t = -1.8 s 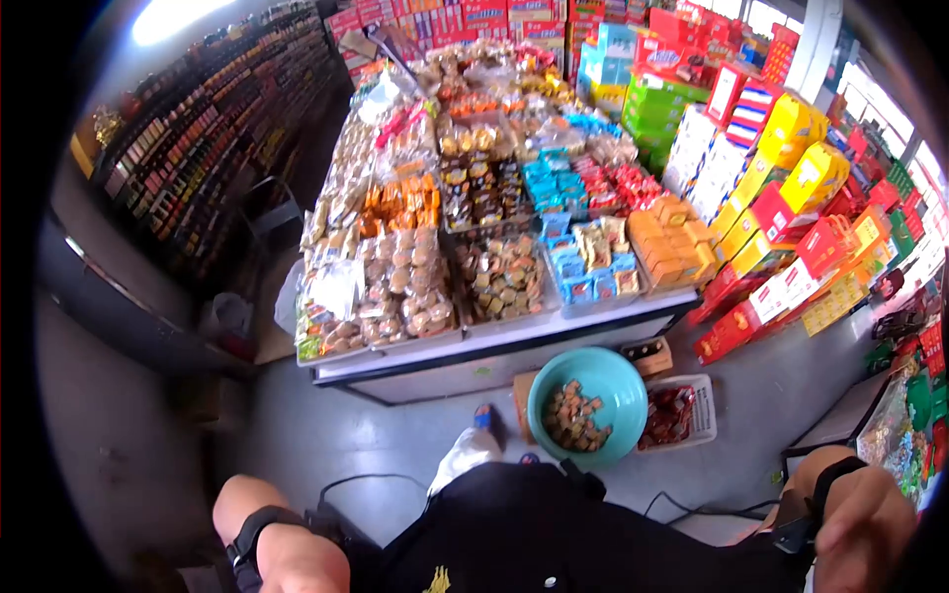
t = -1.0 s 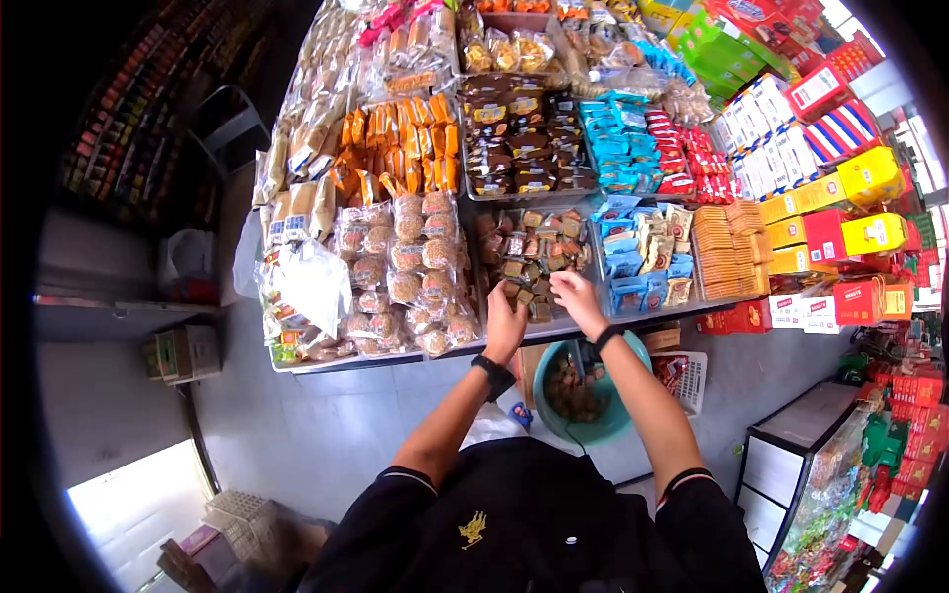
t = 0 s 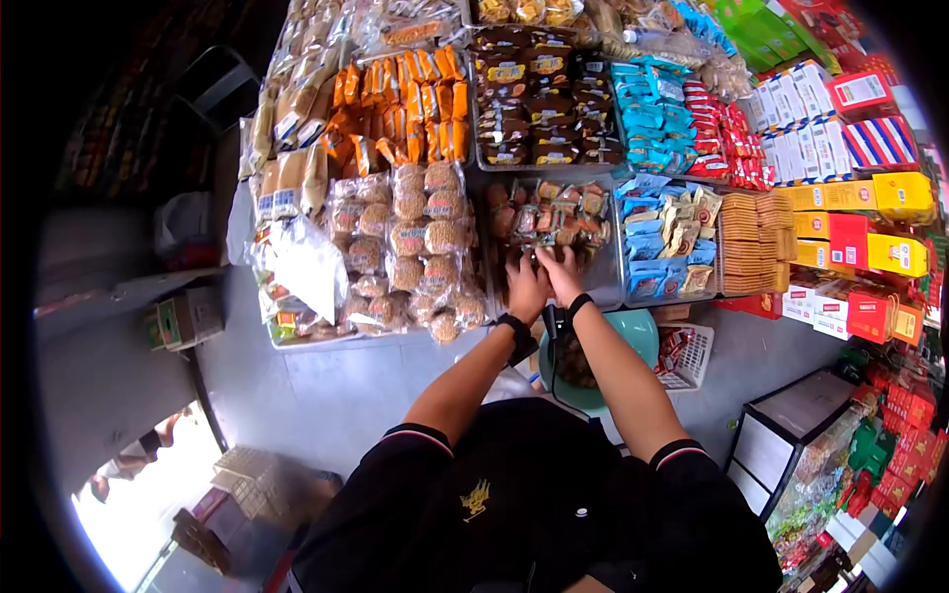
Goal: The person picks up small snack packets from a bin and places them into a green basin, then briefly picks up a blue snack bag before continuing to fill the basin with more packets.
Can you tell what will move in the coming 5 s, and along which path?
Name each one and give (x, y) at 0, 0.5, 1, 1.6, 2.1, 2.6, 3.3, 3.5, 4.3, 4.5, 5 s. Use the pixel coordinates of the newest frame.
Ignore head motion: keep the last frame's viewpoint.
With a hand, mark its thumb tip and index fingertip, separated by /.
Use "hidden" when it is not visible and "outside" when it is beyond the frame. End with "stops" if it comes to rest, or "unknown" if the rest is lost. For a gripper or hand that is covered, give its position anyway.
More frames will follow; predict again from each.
handful of small snack packets: hidden hidden hidden (551, 258) (559, 256) (614, 291) (624, 377) (601, 380) hidden hidden hidden
left hand: (541, 268)/(530, 248) (499, 301)/(509, 304) (533, 303)/(532, 293) (549, 274)/(540, 241) (560, 283)/(544, 250) (605, 322)/(607, 287) (623, 386)/(621, 371) (603, 383)/(597, 373) (604, 334)/(607, 334) (588, 277)/(588, 262) (574, 237)/(567, 209)
right hand: (540, 244)/(556, 240) (530, 258)/(558, 242) (543, 269)/(561, 252) (545, 262)/(554, 242) (552, 268)/(554, 249) (617, 292)/(614, 278) (633, 372)/(625, 369) (610, 372)/(603, 373) (607, 327)/(606, 332) (598, 299)/(600, 297) (572, 224)/(598, 205)

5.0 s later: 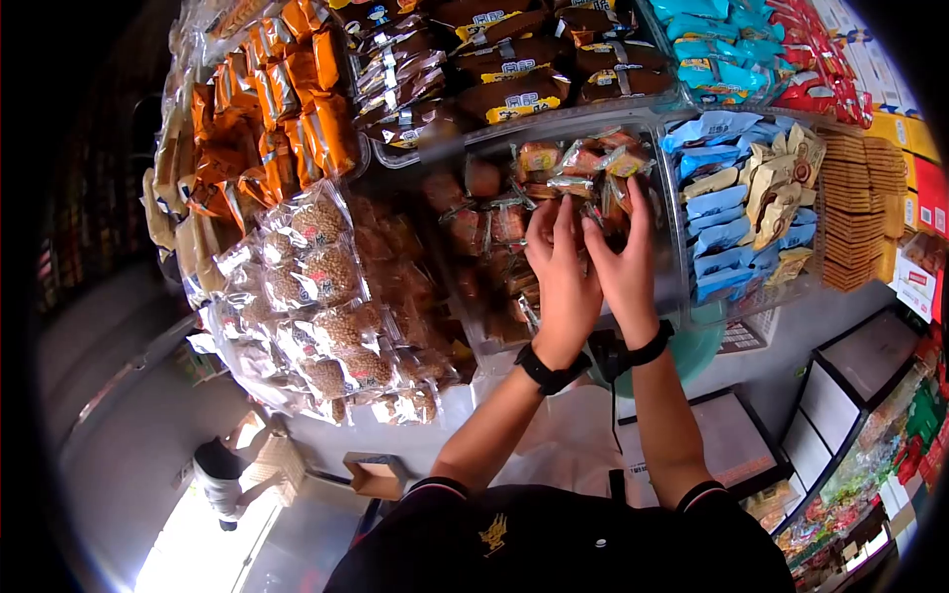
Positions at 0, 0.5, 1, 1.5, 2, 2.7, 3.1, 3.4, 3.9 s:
handful of small snack packets: (590, 219) (616, 256) (679, 346) (659, 368) hidden hidden hidden hidden hidden
left hand: (592, 246)/(569, 201) (597, 282)/(593, 241) (658, 354)/(645, 323) (646, 376)/(645, 370) (623, 357)/(623, 352) (658, 377)/(659, 372) (580, 283)/(562, 252) (585, 278)/(569, 243) (593, 288)/(578, 258)
right hand: (585, 225)/(628, 181) (621, 268)/(637, 233) (686, 364)/(692, 325) (668, 371)/(674, 359) (651, 373)/(653, 362) (681, 347)/(680, 328) (590, 269)/(614, 235) (588, 258)/(608, 239) (585, 267)/(592, 251)

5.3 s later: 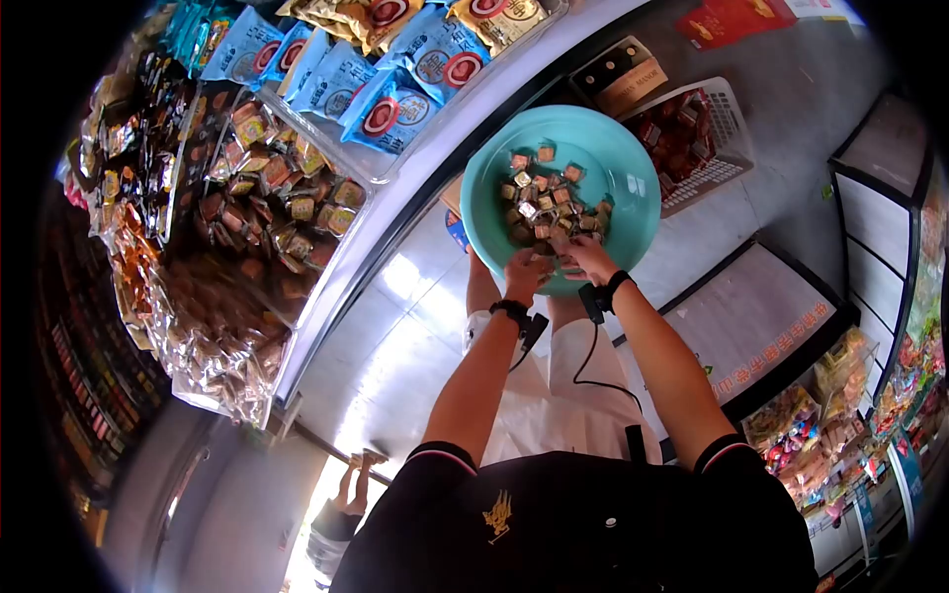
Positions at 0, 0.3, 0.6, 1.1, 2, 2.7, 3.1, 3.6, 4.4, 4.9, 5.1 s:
handful of small snack packets: hidden hidden hidden hidden (283, 243) (276, 251) (254, 248) (380, 235) (555, 257) hidden hidden
left hand: (545, 262)/(541, 249) (519, 252)/(514, 243) (459, 256)/(465, 245) (283, 276)/(264, 260) (297, 262)/(277, 248) (286, 263)/(264, 245) (256, 267)/(245, 252) (377, 256)/(358, 219) (538, 255)/(530, 248) (508, 224)/(501, 217) (506, 224)/(503, 211)
right hand: (561, 247)/(559, 241) (551, 253)/(553, 253) (489, 231)/(497, 237) (275, 227)/(273, 204) (286, 254)/(274, 214) (296, 251)/(270, 227) (273, 253)/(257, 224) (384, 249)/(386, 198) (569, 262)/(581, 260) (565, 245)/(561, 244) (539, 232)/(539, 237)

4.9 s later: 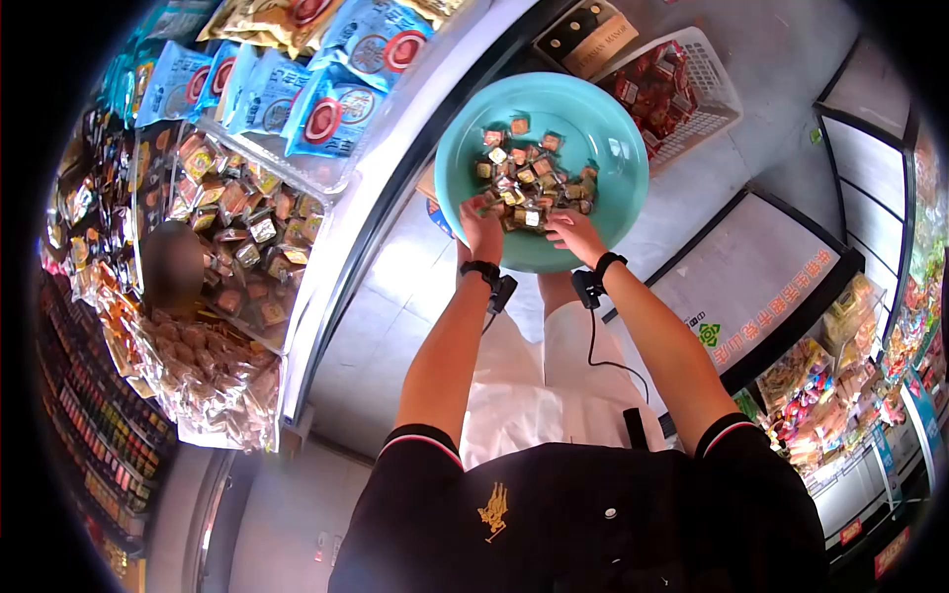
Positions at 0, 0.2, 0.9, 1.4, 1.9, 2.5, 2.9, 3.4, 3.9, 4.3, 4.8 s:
handful of small snack packets: hidden hidden hidden (292, 231) (297, 229) (239, 270) (389, 221) (550, 226) hidden hidden hidden
left hand: (488, 206)/(480, 199) (485, 208)/(480, 195) (277, 275)/(262, 254) (290, 238)/(286, 226) (292, 232)/(300, 221) (231, 283)/(232, 254) (377, 249)/(357, 204) (547, 232)/(549, 236) (512, 218)/(508, 210) (401, 276)/(394, 266) (302, 325)/(284, 309)
right hand: (552, 220)/(548, 219) (522, 211)/(523, 216) (255, 266)/(249, 251) (297, 236)/(291, 202) (303, 234)/(299, 208) (236, 283)/(230, 242) (382, 240)/(384, 188) (550, 222)/(563, 219) (563, 217)/(561, 213) (456, 212)/(456, 208) (262, 289)/(260, 278)

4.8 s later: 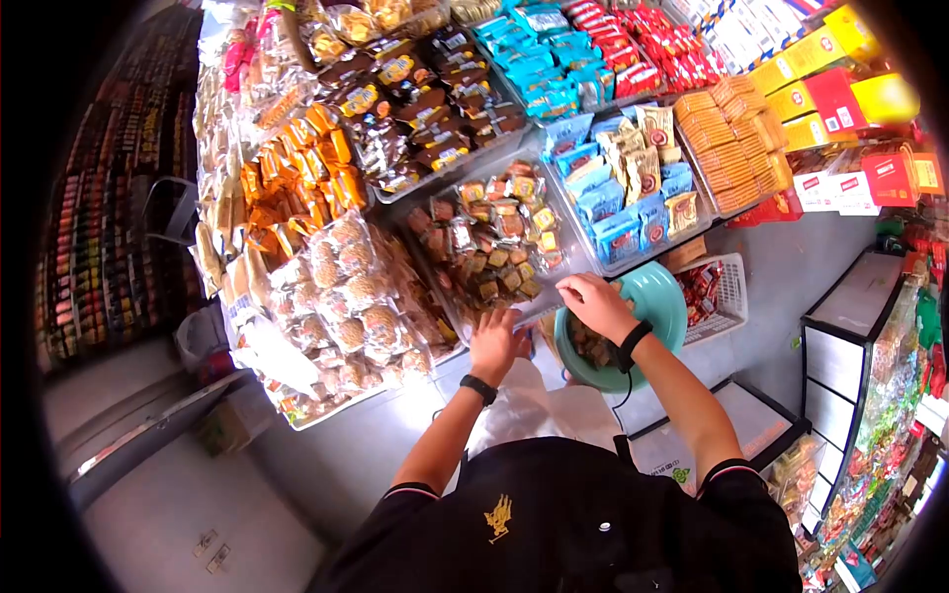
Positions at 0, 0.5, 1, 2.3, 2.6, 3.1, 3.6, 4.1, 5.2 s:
handful of small snack packets: hidden hidden (500, 230) (520, 273) (556, 293) (647, 369) hidden hidden hidden
left hand: (524, 329)/(515, 313) (508, 292)/(484, 263) (494, 243)/(459, 216) (524, 294)/(510, 266) (563, 312)/(551, 284) (634, 369)/(634, 354) (618, 387)/(619, 375) outside unknown
right hand: (567, 292)/(565, 286) (528, 232)/(546, 212) (510, 242)/(543, 216) (517, 268)/(516, 261) (558, 288)/(556, 275) (663, 359)/(656, 348) (650, 360)/(646, 349) (845, 483)/(848, 480) unknown

